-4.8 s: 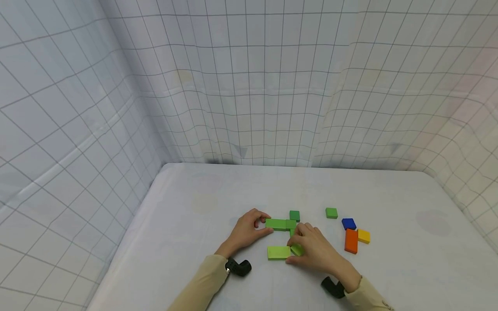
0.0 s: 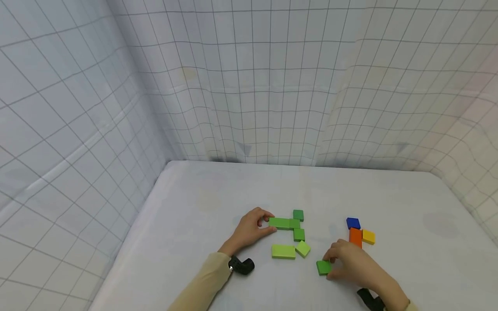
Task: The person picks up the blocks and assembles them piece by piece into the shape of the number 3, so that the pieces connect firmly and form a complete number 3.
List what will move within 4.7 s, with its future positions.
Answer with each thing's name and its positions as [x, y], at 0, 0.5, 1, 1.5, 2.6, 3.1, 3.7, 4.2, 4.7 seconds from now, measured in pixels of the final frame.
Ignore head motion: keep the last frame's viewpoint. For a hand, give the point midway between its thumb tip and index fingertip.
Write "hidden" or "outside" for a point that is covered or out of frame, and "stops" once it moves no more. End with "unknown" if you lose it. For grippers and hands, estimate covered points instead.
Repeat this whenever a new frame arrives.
green square block: [324, 268] [296, 289] [274, 285] [263, 272] [262, 258] [262, 257] [263, 253] [263, 250] [262, 249]
right hand: [316, 272] [289, 292] [267, 286] [256, 275] [256, 261] [257, 259] [257, 256] [258, 253] [258, 251]

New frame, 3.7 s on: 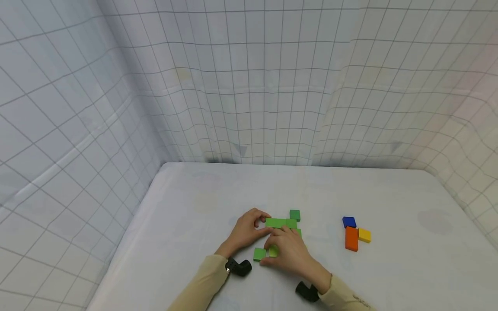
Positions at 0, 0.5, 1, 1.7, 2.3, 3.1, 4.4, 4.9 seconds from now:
right hand: [254, 257] [255, 254] [255, 253] [256, 252] [256, 251] [256, 251] [305, 216] [339, 219]

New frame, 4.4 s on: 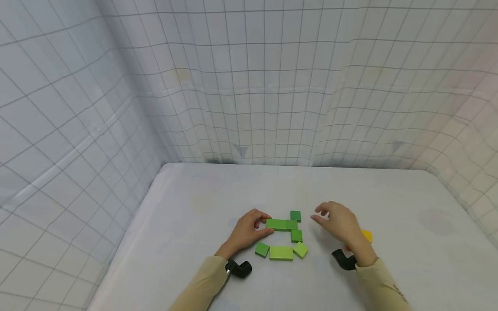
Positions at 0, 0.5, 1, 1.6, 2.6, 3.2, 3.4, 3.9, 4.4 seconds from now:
blue square block: hidden [349, 223] [339, 221] [316, 224] [306, 205] [298, 203] stops
right hand: [306, 217] [341, 220] [327, 222] [305, 224] [300, 205] [293, 202] [293, 203] stops

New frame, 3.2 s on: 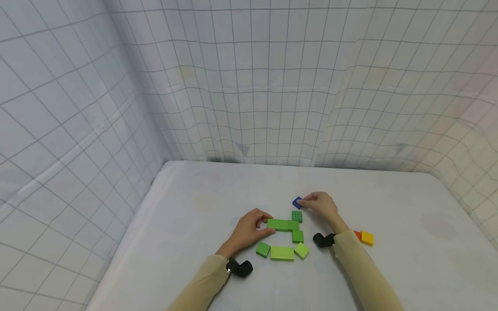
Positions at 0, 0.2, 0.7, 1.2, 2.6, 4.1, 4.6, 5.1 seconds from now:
orange rectangular block: [358, 235] [358, 235] [358, 235] [358, 235] [358, 235] [353, 242] [336, 234] [333, 227]
right hand: [294, 202] [294, 203] [293, 205] [292, 206] [339, 215] [347, 240] [331, 235] [328, 233]

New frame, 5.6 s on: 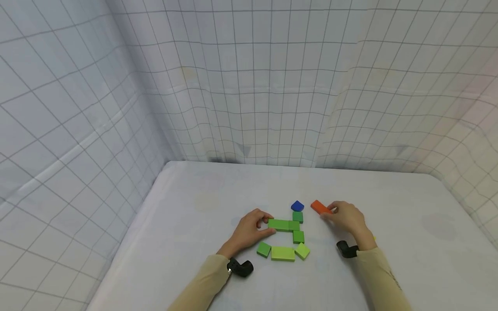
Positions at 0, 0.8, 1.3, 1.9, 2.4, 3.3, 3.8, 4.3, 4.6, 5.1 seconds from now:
orange rectangular block: [321, 209] [301, 188] [285, 190] [284, 197] stops
yellow square block: [370, 238] [370, 238] [370, 238] [370, 238] [370, 238] [370, 238] [370, 238] [368, 240] [367, 241] [349, 238]
right hand: [317, 213] [299, 190] [283, 190] [282, 196] [282, 198] [286, 195] [332, 204] [356, 228] [356, 229] [335, 228]

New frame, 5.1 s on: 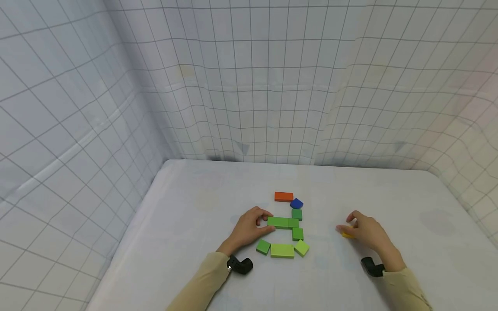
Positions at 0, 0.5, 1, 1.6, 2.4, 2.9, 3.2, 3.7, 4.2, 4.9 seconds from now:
yellow square block: [348, 234] [335, 225] [326, 212] [301, 190] [282, 181] [273, 183] [271, 187] [269, 192] stops
right hand: [334, 225] [326, 225] [320, 215] [295, 192] [275, 182] [267, 184] [263, 186] [262, 190] stops

